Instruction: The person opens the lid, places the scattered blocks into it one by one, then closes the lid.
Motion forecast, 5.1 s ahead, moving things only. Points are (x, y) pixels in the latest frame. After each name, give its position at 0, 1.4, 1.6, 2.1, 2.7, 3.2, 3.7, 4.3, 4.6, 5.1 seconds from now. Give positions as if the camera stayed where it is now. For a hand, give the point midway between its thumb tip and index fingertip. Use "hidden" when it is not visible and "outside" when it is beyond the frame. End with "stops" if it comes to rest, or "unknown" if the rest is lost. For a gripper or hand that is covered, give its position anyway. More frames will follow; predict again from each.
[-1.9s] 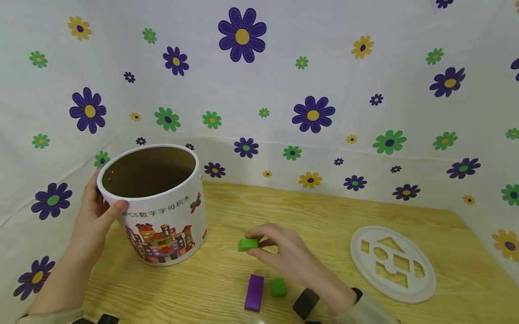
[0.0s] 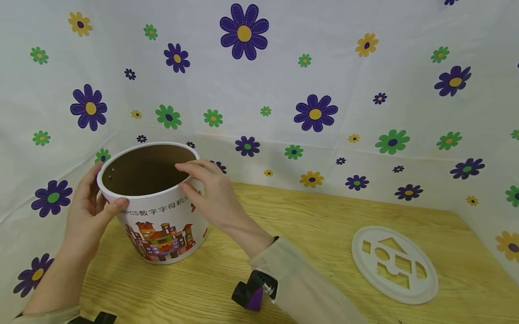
green cube block: hidden hidden hidden (279, 286) (272, 284) (256, 264) (226, 234) (190, 194) (178, 185) (167, 185)
right hand: (183, 176) (241, 267) (252, 272) (270, 283) (268, 283) (254, 261) (225, 233) (192, 196) (180, 186) (170, 185)

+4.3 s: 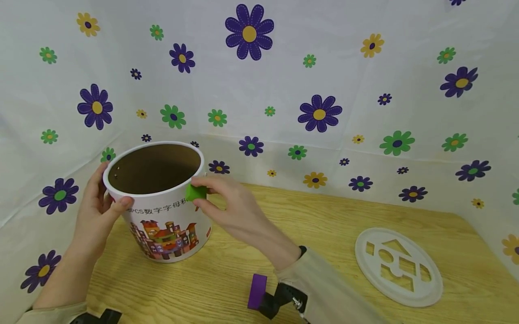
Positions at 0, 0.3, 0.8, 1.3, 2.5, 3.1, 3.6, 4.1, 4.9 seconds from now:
green cube block: (195, 193) (183, 183) (173, 184) (169, 184) hidden hidden hidden hidden hidden
right hand: (197, 195) (185, 185) (174, 183) (175, 181) (215, 217) (245, 246) (268, 263) (290, 279) (304, 300)

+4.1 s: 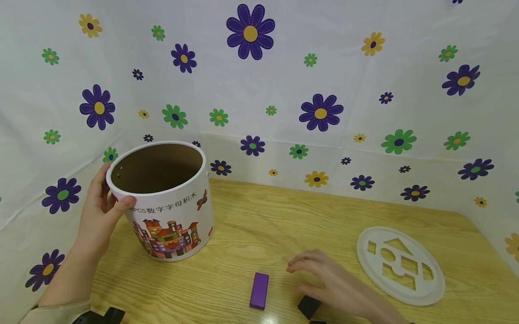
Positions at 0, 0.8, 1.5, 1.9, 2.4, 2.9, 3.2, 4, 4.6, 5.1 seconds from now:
dark brown wedge block: (309, 306) (311, 304) (297, 292) (275, 272) (244, 251) (215, 234) (199, 203) (183, 173) (179, 174) hidden
right hand: (292, 277) (305, 299) (296, 287) (278, 269) (249, 250) (222, 234) (207, 205) (193, 171) (190, 173) (197, 183)

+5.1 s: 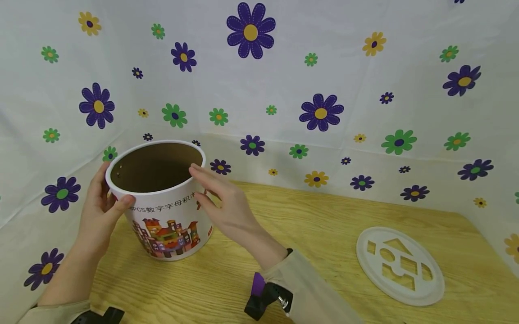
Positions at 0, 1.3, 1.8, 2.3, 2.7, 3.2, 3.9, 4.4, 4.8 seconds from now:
black letter cube: (317, 322) (317, 322) (317, 322) (317, 322) (315, 319) (293, 312) (272, 295) (247, 272) (221, 240)
right hand: (196, 183) (257, 262) (286, 287) (307, 313) (306, 320) (287, 312) (268, 293) (245, 270) (222, 242)

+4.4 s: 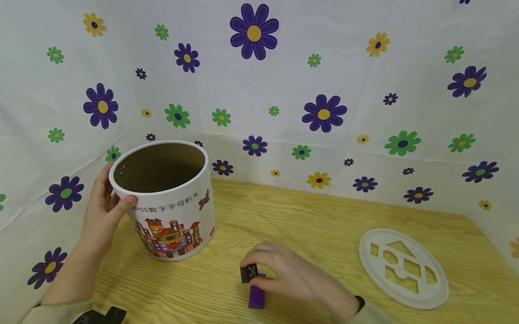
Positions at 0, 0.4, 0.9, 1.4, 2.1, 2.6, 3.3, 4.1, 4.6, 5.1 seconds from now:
black letter cube: (249, 273) (223, 241) (202, 202) (188, 178) hidden hidden hidden hidden hidden hidden
right hand: (247, 271) (224, 242) (204, 202) (195, 181) (193, 179) (203, 199) (234, 242) (258, 278) stops

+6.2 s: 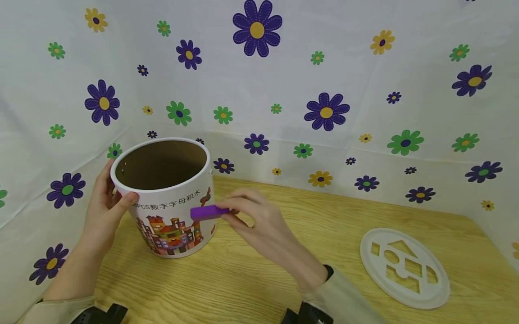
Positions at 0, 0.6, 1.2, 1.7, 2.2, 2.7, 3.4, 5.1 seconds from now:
purple rectangular block: (208, 212) (177, 176) (174, 182) hidden hidden hidden hidden hidden
right hand: (223, 212) (193, 175) (188, 180) (196, 190) (223, 214) (270, 231) (355, 236) unknown

